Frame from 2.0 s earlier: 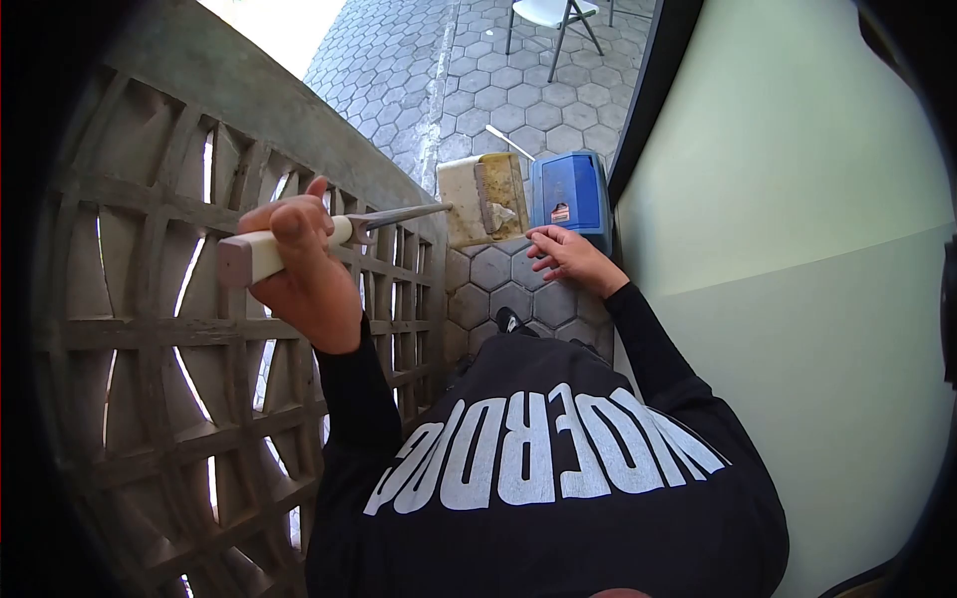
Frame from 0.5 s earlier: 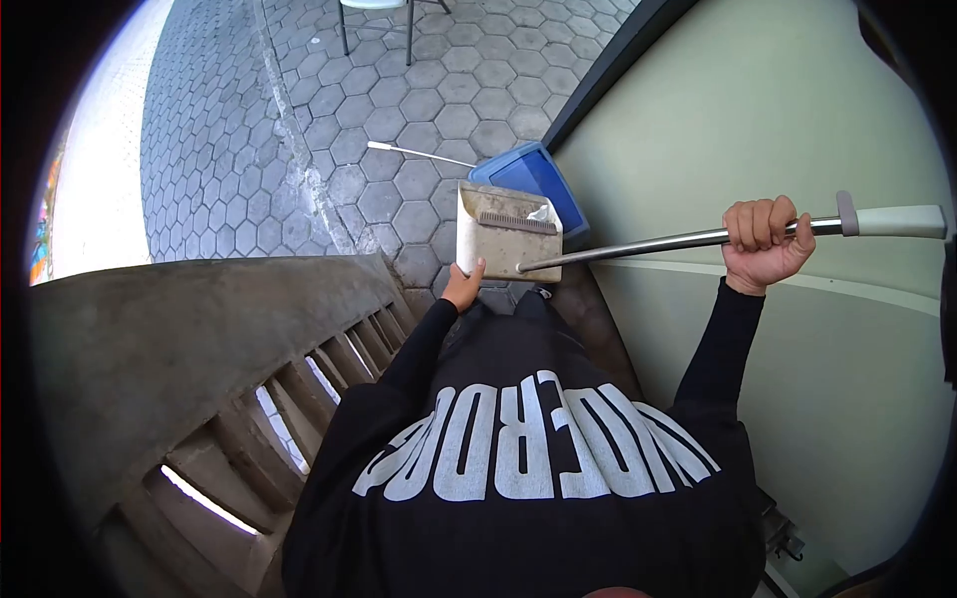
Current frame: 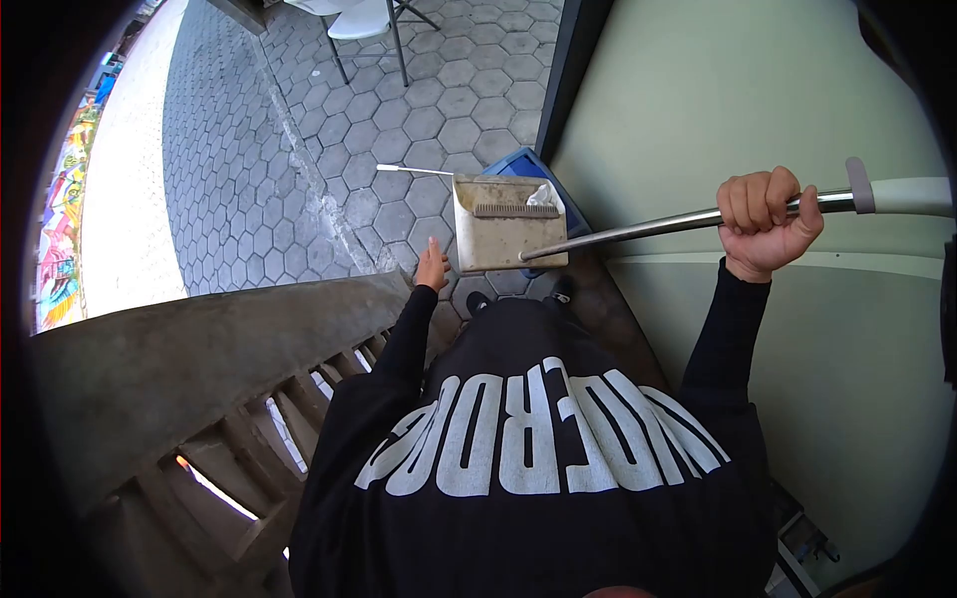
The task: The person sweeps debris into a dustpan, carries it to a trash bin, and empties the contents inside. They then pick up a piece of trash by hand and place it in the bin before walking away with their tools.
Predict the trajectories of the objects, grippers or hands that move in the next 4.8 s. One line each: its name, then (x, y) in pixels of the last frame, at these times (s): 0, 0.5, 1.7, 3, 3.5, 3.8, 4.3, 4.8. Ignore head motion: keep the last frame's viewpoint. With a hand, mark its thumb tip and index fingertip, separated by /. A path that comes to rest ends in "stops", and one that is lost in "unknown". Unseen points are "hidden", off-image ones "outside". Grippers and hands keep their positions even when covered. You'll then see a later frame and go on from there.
long-handled beige dustpan: (511, 227) (551, 190) (454, 259) (520, 185) (505, 200) (529, 188) (518, 203) (543, 173)
blue swing-top bin lid: (529, 169) (529, 169) (377, 210) (346, 217) (354, 208) (353, 207) (358, 206) (357, 196)
left hand: (437, 237)/(439, 248) (503, 233)/(496, 229) (380, 255)/(363, 239) (346, 253)/(347, 253) (353, 244)/(359, 245) (353, 242)/(359, 241) (353, 241)/(360, 241) (353, 228)/(359, 226)
right hand: (815, 189)/(780, 219) (802, 309)/(778, 325) (480, 242)/(536, 270) (403, 320)/(417, 315) (393, 353)/(403, 346) (408, 339)/(418, 331) (404, 351)/(413, 341) (503, 215)/(517, 217)

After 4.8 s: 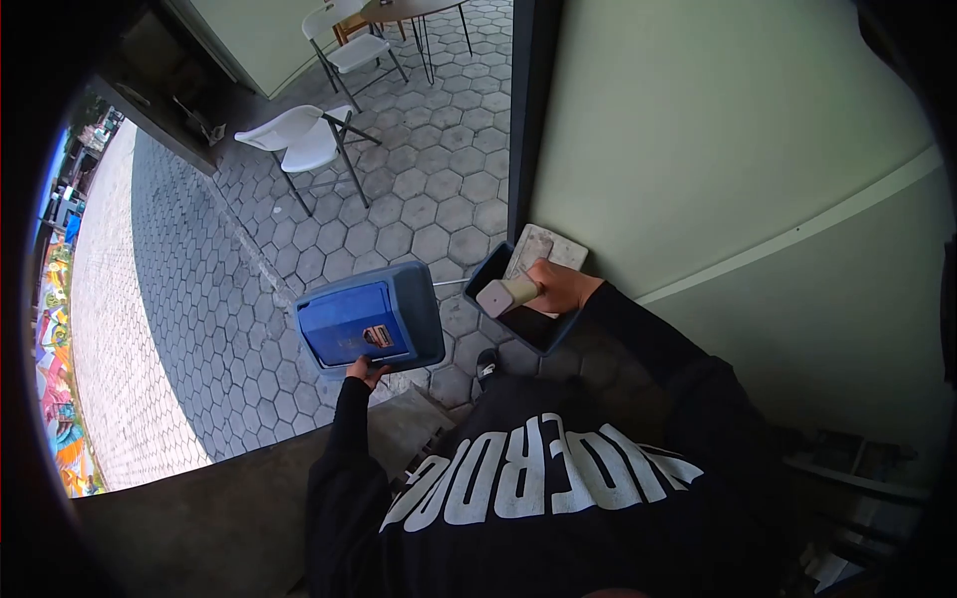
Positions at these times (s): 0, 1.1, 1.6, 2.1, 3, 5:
long-handled beige dustpan: (544, 254) (629, 329) (635, 339) (627, 338) (603, 353) hidden
blue swing-top bin lid: (368, 321) (533, 297) (526, 291) stops
broom with metal handle and white grip: (449, 283) (449, 283) (449, 283) (449, 283) (449, 283) (417, 252)
left hand: (368, 353)/(373, 350) (527, 315)/(492, 324) (515, 308)/(482, 312) (507, 316)/(479, 315) (497, 429)/(490, 434) (423, 256)/(431, 260)
right hand: (524, 300)/(535, 298) (766, 378)/(750, 403) (751, 375)/(737, 393) (745, 384)/(733, 398) (676, 319)/(665, 324) (597, 58)/(610, 45)

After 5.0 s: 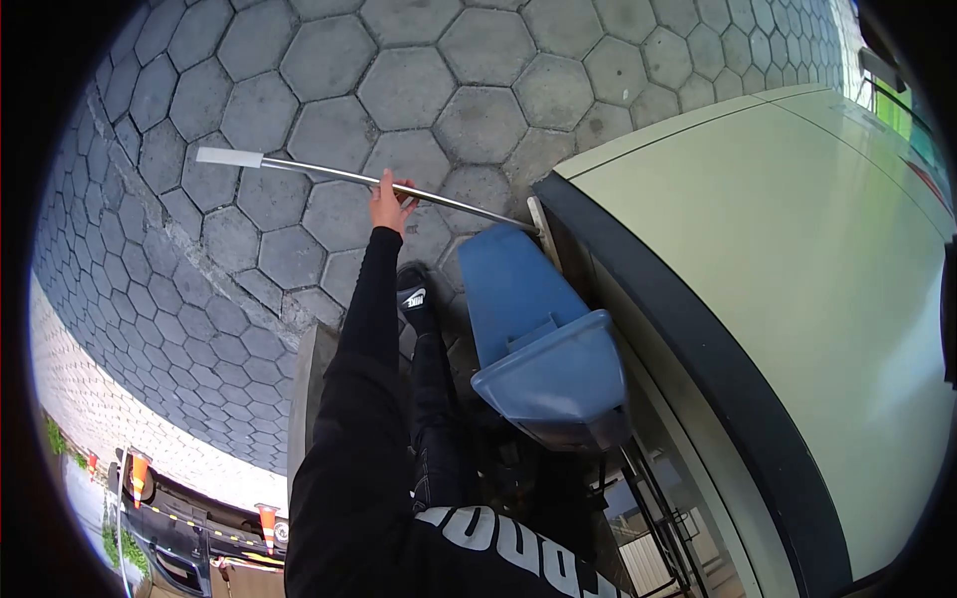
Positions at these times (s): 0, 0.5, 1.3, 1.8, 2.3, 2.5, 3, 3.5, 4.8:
long-handled beige dustpan: hidden hidden (600, 414) (600, 414) (600, 414) (600, 414) (603, 410) (603, 420) (492, 485)
broom with metal handle and white grip: (381, 184) (642, 417) (692, 473) outside outside outside (691, 576) (685, 557) outside
left hand: (390, 171)/(406, 180) (662, 465)/(663, 417) (759, 564)/(761, 542) outside outside outside/(722, 594) (641, 493)/(648, 478) (638, 506)/(642, 496) (510, 581)/(497, 578)

